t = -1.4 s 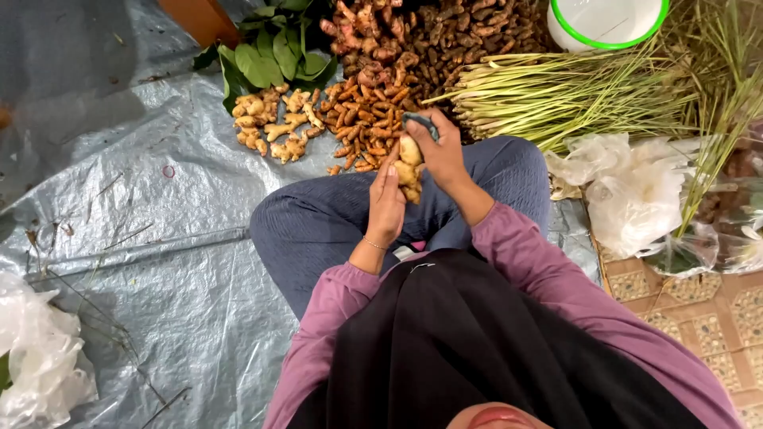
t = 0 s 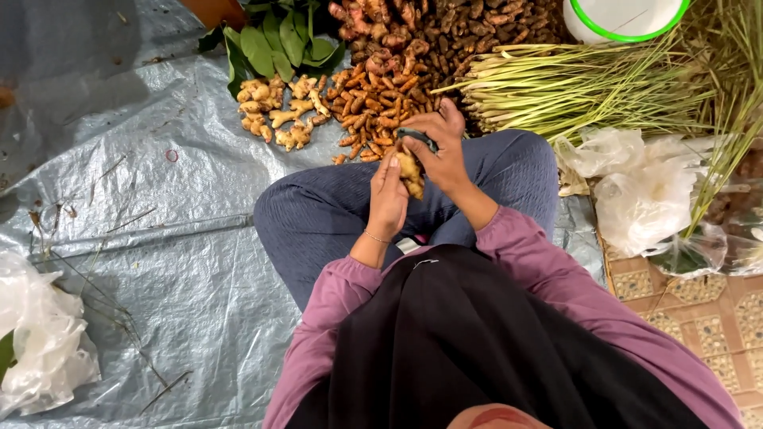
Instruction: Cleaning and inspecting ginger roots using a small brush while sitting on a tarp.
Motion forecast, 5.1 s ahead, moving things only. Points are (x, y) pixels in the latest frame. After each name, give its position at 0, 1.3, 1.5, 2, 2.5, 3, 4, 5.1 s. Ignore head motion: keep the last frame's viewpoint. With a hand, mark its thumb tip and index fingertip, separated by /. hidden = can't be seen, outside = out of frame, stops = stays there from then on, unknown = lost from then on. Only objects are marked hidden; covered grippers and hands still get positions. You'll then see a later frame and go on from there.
knobby pale ginger root: (409, 174) (414, 157) (403, 151) (408, 160) (404, 168) (403, 151) (397, 153) (401, 177)
dark gray-green scrubbing pad: (417, 139) (434, 117) (432, 138) (418, 125) (412, 140) (428, 119) (419, 133) (401, 139)
left hand: (396, 159)/(402, 139) (417, 173)/(405, 140) (418, 166)/(399, 126) (422, 176)/(407, 140) (395, 160)/(398, 138) (387, 153)/(393, 127) (388, 154)/(382, 127) (402, 162)/(412, 152)
right hand: (404, 131)/(398, 124) (425, 97)/(426, 100) (416, 133)/(423, 130) (405, 113)/(412, 108) (401, 128)/(393, 116) (435, 102)/(422, 98) (399, 126)/(399, 115) (386, 150)/(379, 130)

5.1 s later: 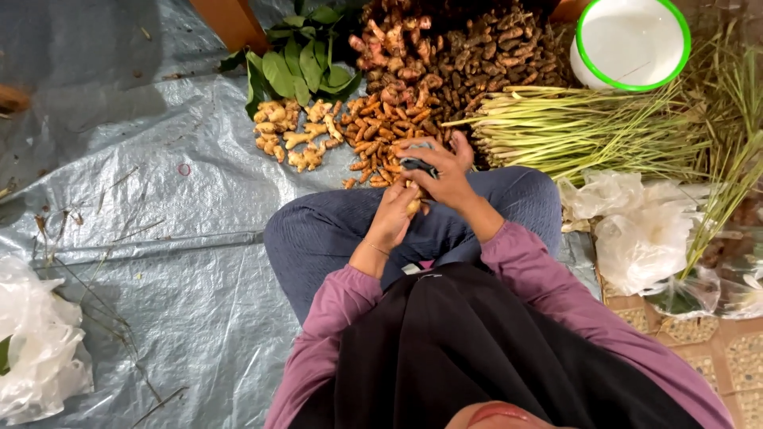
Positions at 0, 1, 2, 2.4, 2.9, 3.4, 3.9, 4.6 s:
knobby pale ginger root: (412, 198) (405, 164) (388, 154) (390, 150) (398, 152) (410, 158) (407, 154) (397, 158)
dark gray-green scrubbing pad: (418, 162) (423, 160) (416, 181) (416, 181) (432, 158) (442, 156) (437, 170) (428, 173)
left hand: (415, 184)/(424, 175) (400, 170)/(404, 158) (384, 165)/(383, 145) (400, 161)/(384, 137) (396, 164)/(384, 147) (404, 167)/(395, 143) (408, 170)/(395, 143) (399, 167)/(388, 157)
right hand: (403, 171)/(398, 152) (429, 148)/(417, 124) (409, 174)/(401, 158) (411, 179)/(407, 153) (428, 154)/(425, 142) (435, 150)/(436, 146) (424, 176)/(433, 170) (420, 174)/(416, 159)

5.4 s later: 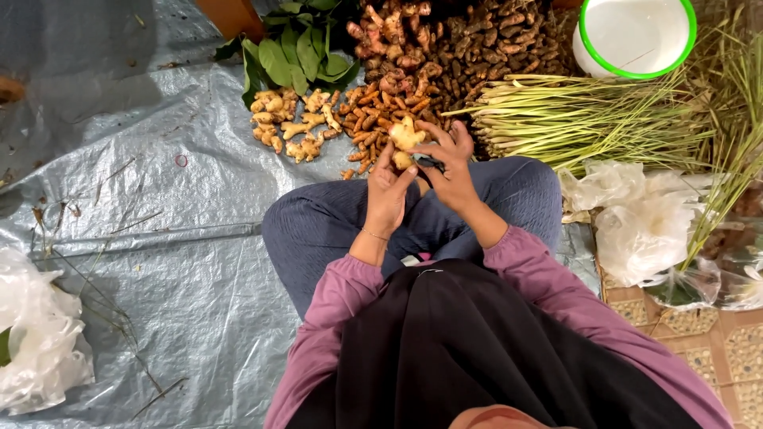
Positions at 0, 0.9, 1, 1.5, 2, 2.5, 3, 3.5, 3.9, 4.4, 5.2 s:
knobby pale ginger root: (405, 142) (415, 174) (423, 171) (427, 169) (426, 171) (411, 187) (417, 170) (422, 176) (424, 167) (427, 165) (414, 152)
dark gray-green scrubbing pad: (428, 164) (425, 156) (432, 145) (449, 139) (436, 147) (423, 180) (439, 146) (434, 153) (450, 145) (439, 128) (434, 132)
left hand: (417, 167)/(396, 138) (424, 178)/(420, 150) (427, 178)/(420, 150) (427, 179)/(421, 146) (431, 184)/(423, 152) (422, 185)/(423, 164) (423, 182)/(416, 155) (427, 184)/(421, 160) (430, 185)/(422, 159) (424, 176)/(422, 154) (417, 167)/(408, 143)
right hand: (414, 157)/(406, 150) (416, 147)/(411, 144) (424, 133)/(420, 132) (445, 113)/(439, 117) (426, 141)/(419, 131) (413, 170)/(406, 161) (431, 152)/(437, 125) (424, 148)/(417, 145) (453, 113)/(444, 118) (435, 111)/(423, 112) (428, 113)/(433, 130)

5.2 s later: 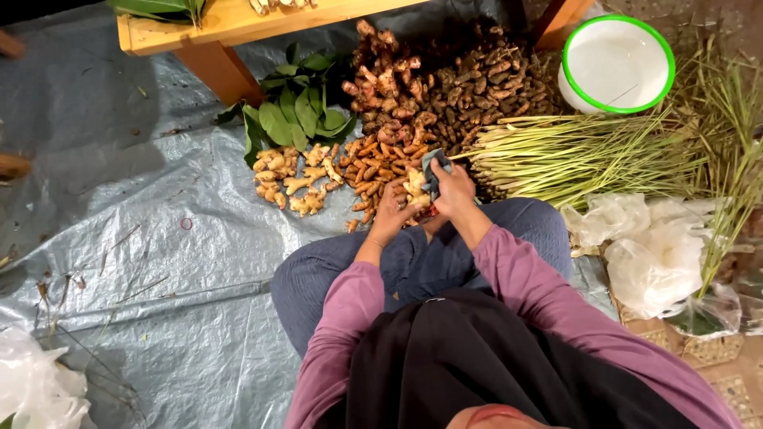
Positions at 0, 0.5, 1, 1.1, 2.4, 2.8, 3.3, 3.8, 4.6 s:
knobby pale ginger root: (416, 188) (409, 193) (397, 190) (401, 190) (404, 179) (397, 175) (390, 168) (400, 175) (419, 194)
dark gray-green scrubbing pad: (434, 168) (416, 176) (406, 177) (411, 177) (430, 173) (416, 175) (404, 174) (423, 174) (429, 171)
left hand: (420, 202)/(410, 180) (417, 206)/(405, 184) (405, 197)/(396, 181) (408, 199)/(402, 182) (406, 195)/(396, 171) (406, 193)/(391, 170) (398, 194)/(383, 171) (402, 194)/(391, 170) (426, 219)/(421, 186)
right hand: (426, 151)/(432, 166) (412, 167)/(419, 160) (394, 179)/(396, 159) (402, 174)/(402, 161) (434, 154)/(435, 171) (412, 167)/(415, 162) (397, 182)/(402, 160) (429, 166)/(422, 164) (422, 145)/(419, 168)

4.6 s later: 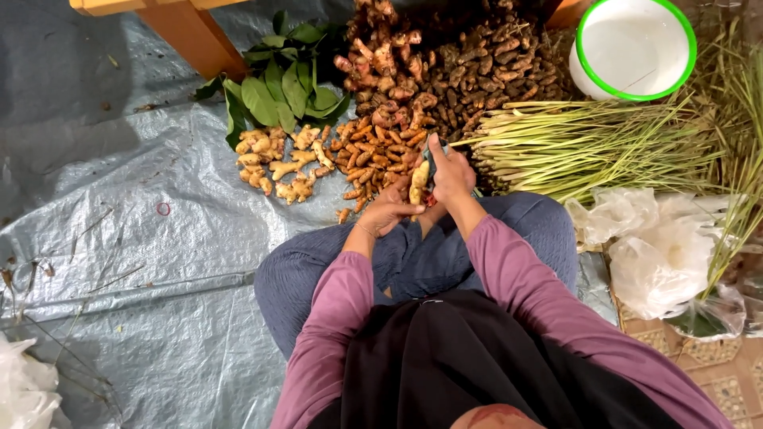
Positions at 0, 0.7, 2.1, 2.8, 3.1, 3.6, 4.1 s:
knobby pale ginger root: (418, 182) (408, 179) (386, 164) (377, 160) (390, 160) (393, 167) (397, 170)
dark gray-green scrubbing pad: (430, 158) (421, 152) (405, 163) (407, 166) (417, 161) stops
left hand: (426, 209)/(421, 174) (422, 193)/(408, 170) (399, 177)/(384, 162) (387, 169)/(371, 158) (398, 175)/(382, 155) (375, 170)/(394, 162) (401, 177)/(393, 158)
right hand: (425, 130)/(420, 154) (416, 148)/(419, 146) (405, 166)/(411, 159) (402, 168)/(401, 152) (412, 158)/(417, 157) (416, 153)/(418, 151) (418, 154)/(419, 148)

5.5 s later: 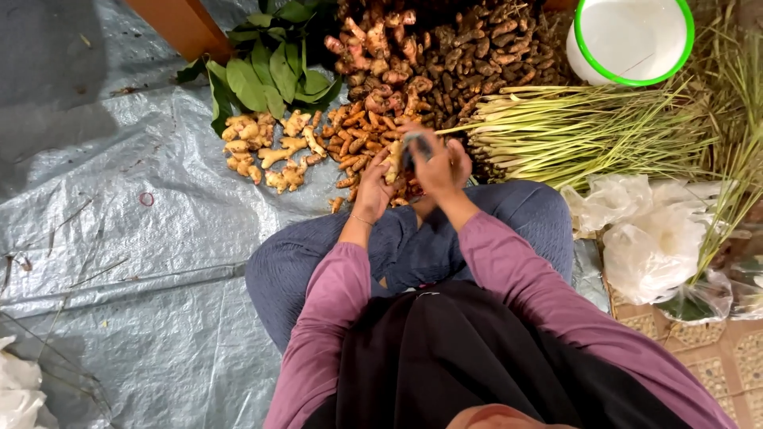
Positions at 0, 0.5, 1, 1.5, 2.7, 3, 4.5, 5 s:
knobby pale ginger root: (393, 162) (400, 170) (401, 161) (404, 158) (382, 162) hidden (407, 175) (394, 191)
dark gray-green scrubbing pad: (414, 149) (410, 148) (420, 140) (434, 134) (407, 161) (389, 171) (423, 140) (394, 173)
left hand: (387, 160)/(390, 147) (399, 167)/(400, 151) (395, 163)/(396, 146) (396, 169)/(397, 144) (366, 147)/(382, 148) (375, 160)/(386, 157) (391, 161)/(412, 182) (389, 163)/(399, 175)
right hand: (401, 138)/(403, 131) (414, 142)/(410, 128) (418, 127)/(434, 121) (435, 123)/(446, 118) (396, 157)/(391, 146) (392, 163)/(374, 153) (427, 136)/(431, 130) (384, 166)/(378, 149)

